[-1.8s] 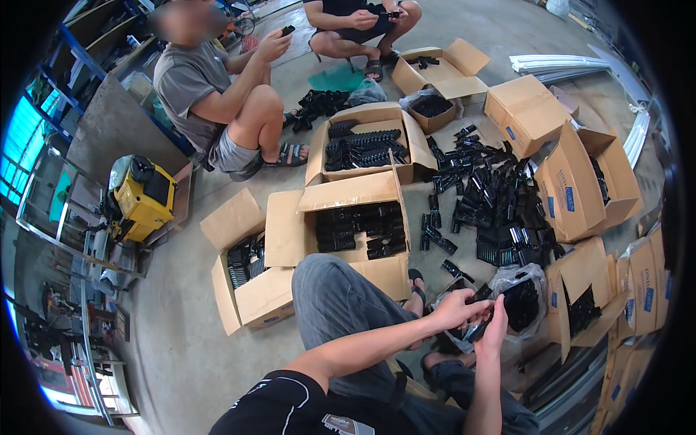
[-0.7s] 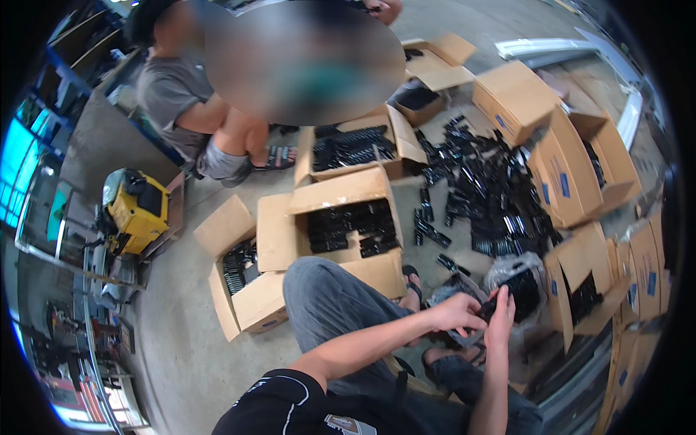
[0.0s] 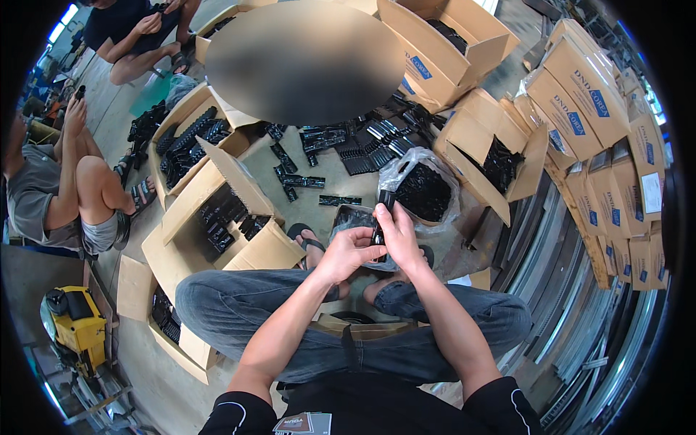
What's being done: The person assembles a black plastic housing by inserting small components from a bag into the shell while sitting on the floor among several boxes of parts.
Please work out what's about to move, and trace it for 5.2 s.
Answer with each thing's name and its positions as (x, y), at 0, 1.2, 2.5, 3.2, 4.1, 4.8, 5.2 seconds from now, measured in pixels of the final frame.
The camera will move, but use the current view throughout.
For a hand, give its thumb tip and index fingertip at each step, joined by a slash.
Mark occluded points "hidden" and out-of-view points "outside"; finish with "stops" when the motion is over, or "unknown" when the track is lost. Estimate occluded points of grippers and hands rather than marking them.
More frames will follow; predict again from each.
black tubular housing: (383, 217) (377, 221) (357, 205) (366, 205) (372, 218) (367, 214) (369, 212)
small black bolt: hidden hidden (408, 182) (383, 216) (380, 229) (377, 227) hidden
left hand: (384, 250)/(382, 236) (383, 249)/(383, 240) (367, 223)/(371, 215) (376, 233)/(374, 213) (379, 242)/(380, 214) stops
right hand: (380, 205)/(379, 211) (410, 184)/(398, 196) (412, 177)/(412, 174) (389, 220)/(389, 214) (388, 225)/(383, 220) stops

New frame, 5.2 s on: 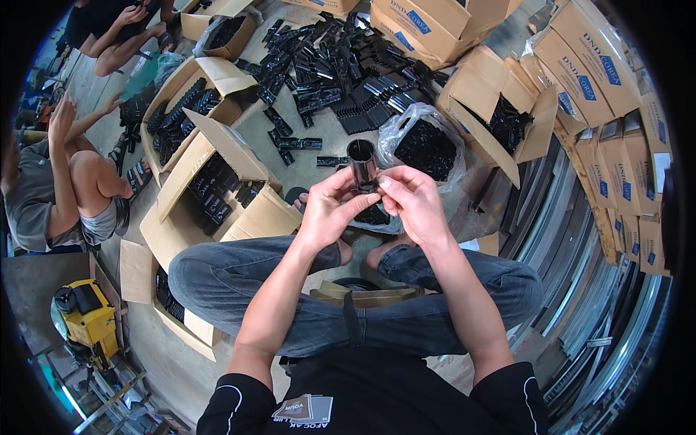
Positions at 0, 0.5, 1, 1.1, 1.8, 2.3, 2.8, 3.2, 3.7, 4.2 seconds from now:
black tubular housing: (364, 171) (375, 180) (380, 185) (381, 185) (377, 181) (365, 172) (363, 164) (363, 162) (369, 164) (370, 164)
left hand: (375, 200)/(375, 169) (371, 200)/(366, 173) (371, 206)/(364, 181) (372, 209)/(365, 185) (374, 203)/(369, 196) (366, 190)/(363, 186) (367, 190)/(361, 182) (366, 189)/(349, 175) (371, 193)/(349, 173) (371, 195)/(349, 175)
right hand: (384, 180)/(378, 179) (373, 186)/(379, 195) (376, 184)/(376, 188) (376, 186)/(378, 191) (415, 155)/(385, 175) (373, 211)/(374, 205) (375, 201)/(381, 199) (378, 183)/(381, 177) (374, 192)/(378, 183) (373, 193)/(378, 185)

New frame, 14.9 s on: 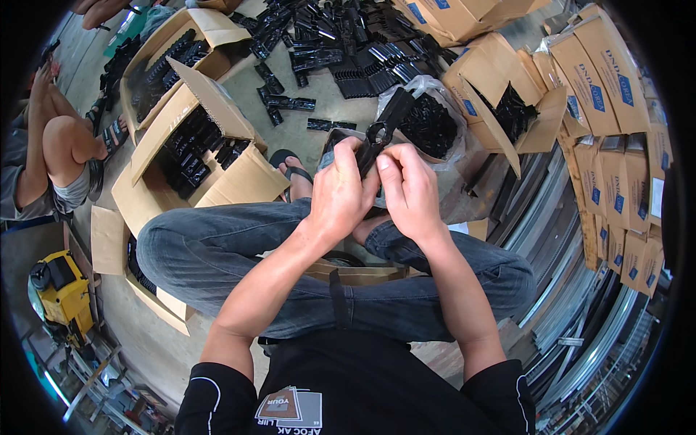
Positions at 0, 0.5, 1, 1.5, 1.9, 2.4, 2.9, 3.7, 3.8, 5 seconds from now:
black tubular housing: (380, 133) (378, 131) (372, 132) (378, 136) (380, 138) (404, 168) (385, 167) (383, 179) (383, 179) (374, 179)
left hand: (379, 167)/(353, 140) (378, 167)/(352, 140) (373, 165)/(352, 147) (380, 167)/(358, 151) (379, 170)/(360, 151) (399, 191)/(401, 186) (388, 167)/(390, 173) (392, 193)/(386, 187) (392, 193)/(386, 187) (383, 170)/(383, 171)
right hand: (380, 163)/(389, 157) (382, 160)/(388, 157) (385, 160)/(389, 153) (385, 157)/(392, 159) (386, 154)/(395, 161) (434, 128)/(415, 131) (413, 133)/(398, 140) (404, 143)/(391, 147) (404, 143)/(391, 147) (392, 145)/(379, 149)

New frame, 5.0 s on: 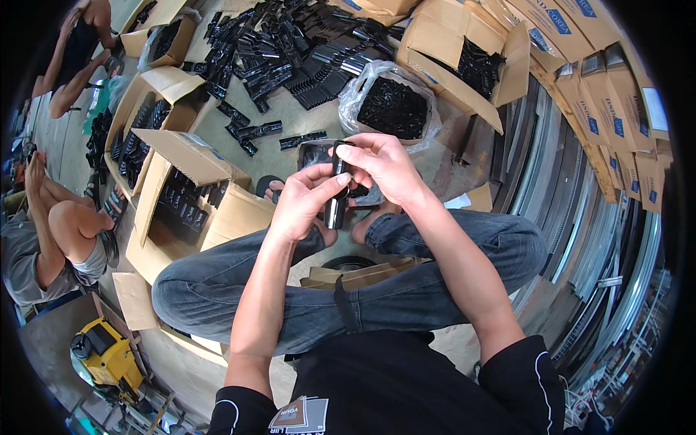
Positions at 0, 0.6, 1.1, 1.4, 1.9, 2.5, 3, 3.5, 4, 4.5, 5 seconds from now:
black tubular housing: (339, 185) (334, 183) (326, 180) (319, 178) (313, 173) (324, 167) (328, 159) (328, 158) (331, 156) (330, 158) (328, 164)
small black bolt: hidden hidden hidden hidden (340, 110) (334, 154) hidden hidden hidden hidden hidden
left hand: (345, 174)/(350, 172) (339, 175)/(343, 169) (328, 173)/(336, 165) (318, 170)/(331, 161) (313, 166)/(321, 154) (332, 167)/(332, 151) (340, 168)/(334, 148) (338, 166)/(336, 152) (342, 169)/(336, 152) (341, 168)/(339, 156) (337, 174)/(318, 152)
right hand: (343, 147)/(336, 154) (380, 107)/(385, 106) (386, 123)/(389, 116) (386, 117)/(390, 113) (349, 118)/(340, 109) (340, 157)/(337, 151) (349, 153)/(346, 149) (349, 154)/(346, 147) (354, 152)/(349, 147) (353, 155)/(349, 151) (343, 150)/(343, 148)

